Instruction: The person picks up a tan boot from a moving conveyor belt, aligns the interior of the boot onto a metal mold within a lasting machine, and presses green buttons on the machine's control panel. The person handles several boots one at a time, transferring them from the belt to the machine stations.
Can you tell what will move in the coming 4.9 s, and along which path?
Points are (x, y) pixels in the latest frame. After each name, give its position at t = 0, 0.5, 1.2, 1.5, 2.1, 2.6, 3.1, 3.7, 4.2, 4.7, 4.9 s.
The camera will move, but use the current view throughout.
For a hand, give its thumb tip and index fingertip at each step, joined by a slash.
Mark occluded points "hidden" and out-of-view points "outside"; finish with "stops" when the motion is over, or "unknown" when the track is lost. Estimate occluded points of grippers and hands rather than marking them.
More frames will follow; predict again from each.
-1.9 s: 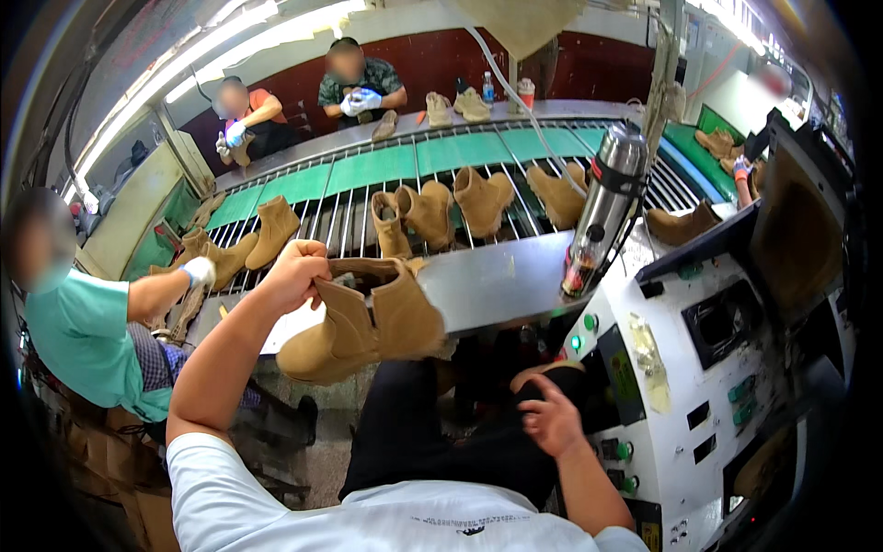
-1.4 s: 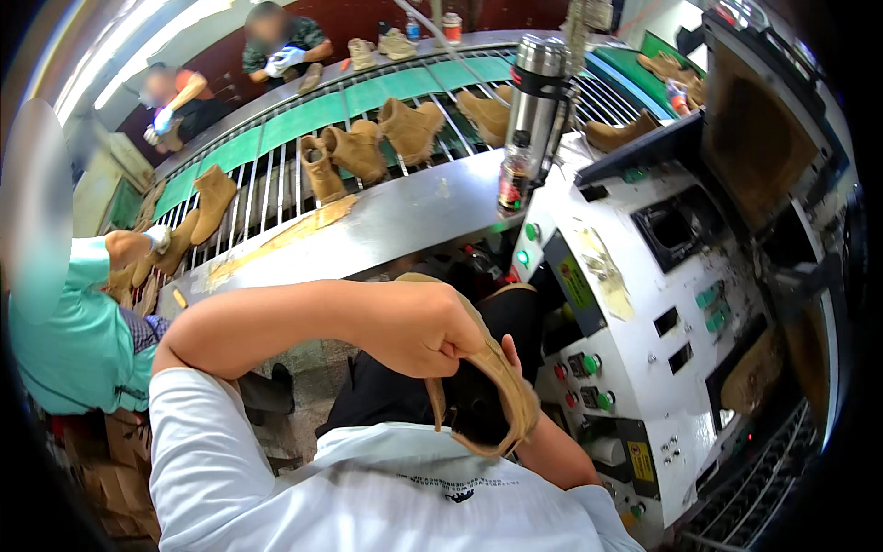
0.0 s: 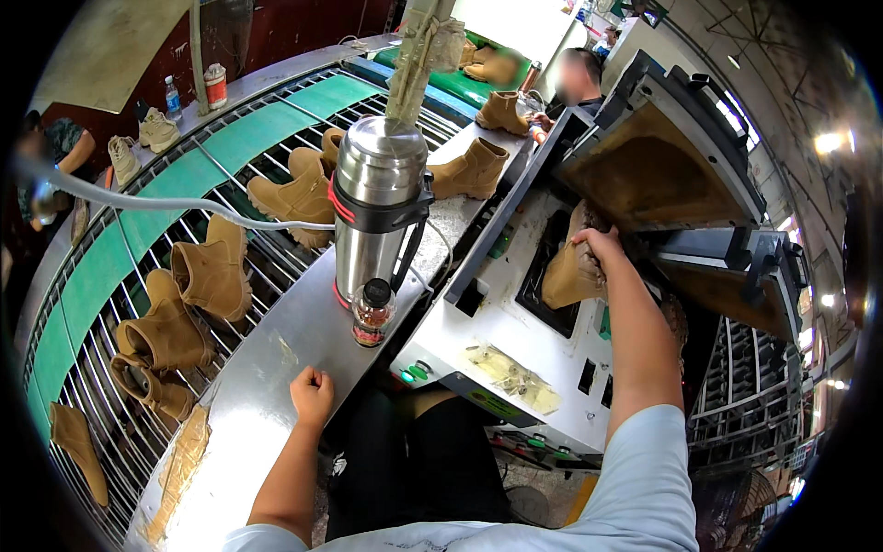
tan suede boot: (675, 320) (675, 320) (675, 320) (675, 320) (675, 320) (675, 320) (666, 342) (684, 416) (428, 477) (159, 511) (159, 483)
left hand: (322, 372)/(316, 386) (322, 367)/(315, 380) (319, 367)/(314, 379) (317, 367)/(313, 377) (309, 368)/(307, 378) (398, 371)/(394, 356) (394, 368)/(397, 356) (438, 446)/(436, 432) (351, 527)/(369, 474) (180, 543)/(162, 524) (184, 509)/(162, 497)
right hand: (580, 240)/(613, 225) (561, 248)/(594, 241) (543, 274)/(575, 253) (545, 273)/(572, 249) (585, 339)/(599, 323) (641, 442)/(646, 439) (659, 354)/(681, 333) (646, 427)/(673, 423) outside/(523, 513) outside/(675, 523) (612, 522)/(636, 489)

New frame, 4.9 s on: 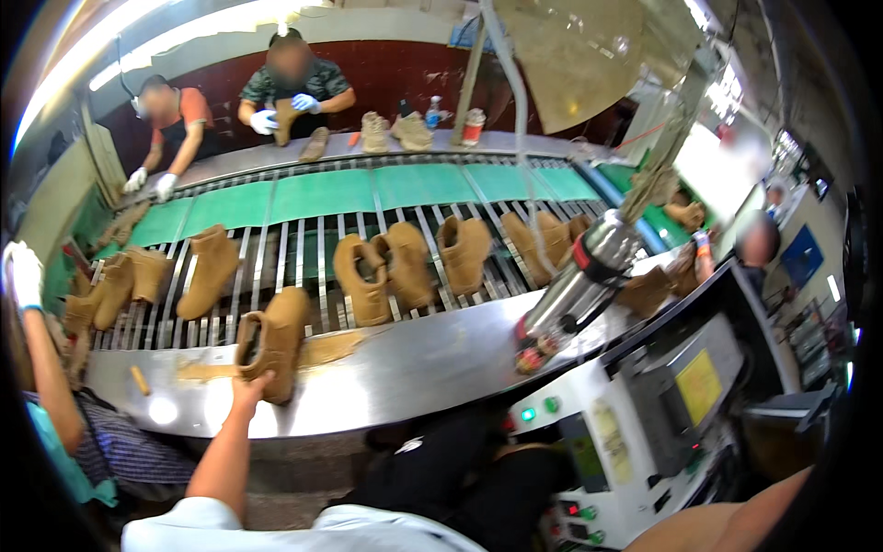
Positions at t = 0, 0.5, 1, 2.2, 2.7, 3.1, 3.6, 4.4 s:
tan suede boot: (273, 345) (274, 341) (271, 344) (315, 326) (312, 317) (320, 273) (359, 258) (361, 275)
plastic drink bottle: (544, 346) (544, 346) (544, 346) (544, 346) (544, 346) (544, 346) (547, 339) (520, 368)
black bottle cap: (568, 326) (568, 326) (568, 326) (568, 326) (568, 326) (568, 326) (568, 318) (536, 355)
left hand: (270, 377)/(257, 356) (274, 371)/(257, 354) (286, 378)/(269, 363) (301, 352)/(285, 336) (295, 335)/(287, 326) (305, 289)/(298, 284) (351, 289)/(334, 274) (524, 392)/(507, 354)
right hand: (663, 490)/(683, 480) (656, 461)/(672, 455) (660, 446)/(674, 441) (711, 457)/(726, 446) (710, 472)/(723, 456) (588, 445)/(590, 442) (556, 330)/(576, 312) (543, 346)/(551, 343)

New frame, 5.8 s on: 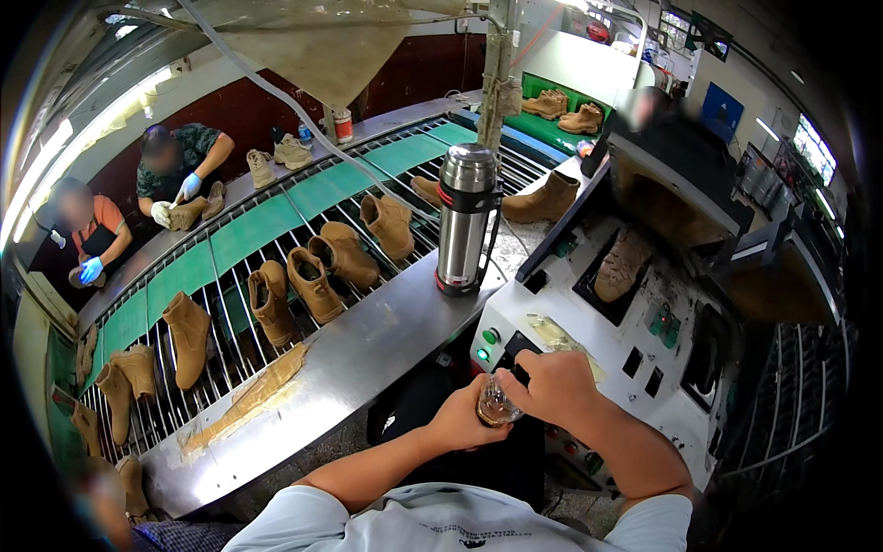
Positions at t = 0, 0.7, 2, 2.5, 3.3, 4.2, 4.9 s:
plastic drink bottle: (499, 399) (497, 467) outside hidden hidden outside (445, 492)
black bottle cap: (519, 374) (556, 445) hidden hidden hidden (620, 450) (505, 504)
left hand: (509, 427)/(500, 390) (478, 501)/(531, 470) unknown
right hand: (504, 377)/(526, 376) (577, 468)/(546, 469) (516, 433)/(515, 418) (515, 432)/(513, 418) (515, 433)/(514, 420) (596, 460)/(623, 402) (544, 499)/(510, 474)

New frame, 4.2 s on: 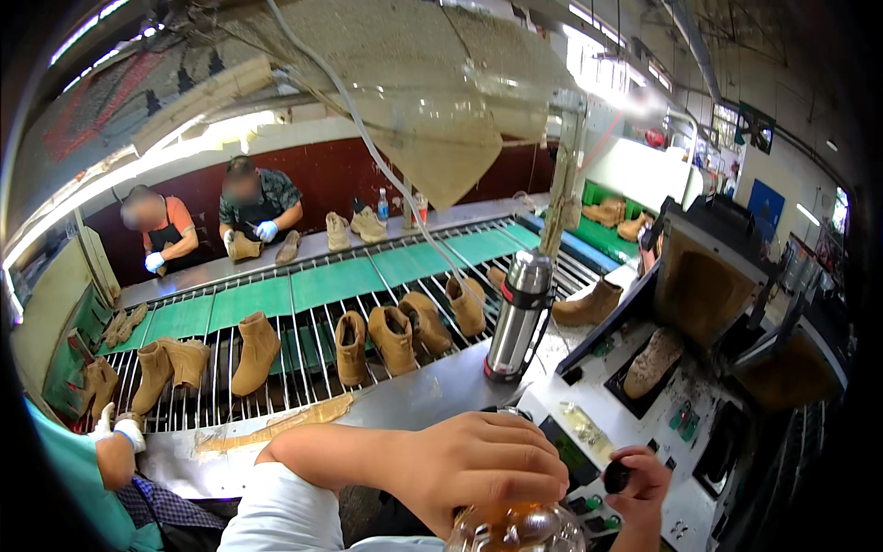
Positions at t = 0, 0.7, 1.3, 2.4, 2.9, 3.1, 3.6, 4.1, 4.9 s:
tan suede boot: (653, 362) (653, 362) (653, 362) (659, 355) (659, 366) (660, 370) (669, 432) (340, 393) (328, 359)
plastic drink bottle: (513, 497) (478, 481) (488, 469) (496, 382) (508, 373) stops
black bottle cap: (617, 477) (530, 455) (533, 431) (506, 364) (519, 348) stops
left hand: (525, 515)/(556, 487) (470, 533)/(512, 508) (491, 518)/(526, 498) (504, 400)/(486, 379) (495, 406)/(479, 382) (447, 453)/(445, 447) (484, 464)/(492, 446) (311, 426)/(325, 411) (314, 387)/(311, 385)
right hand: (599, 501)/(627, 455) (554, 507)/(534, 478) (545, 474)/(550, 446) (626, 378)/(651, 359) (642, 365)/(679, 354) (666, 338)/(695, 337) (623, 439)/(637, 434) (410, 444)/(418, 423) (395, 483)/(399, 476)

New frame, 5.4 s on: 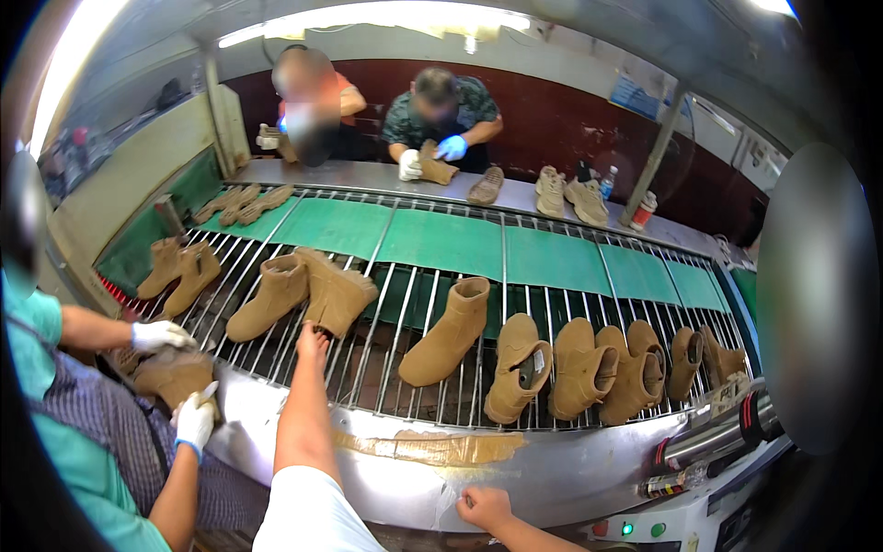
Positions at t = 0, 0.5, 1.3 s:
tan suede boot: (334, 293) (347, 285) outside
left hand: (307, 321)/(314, 324) (320, 273)/(320, 280) outside
right hand: (461, 500)/(467, 499) (441, 495)/(446, 497) outside

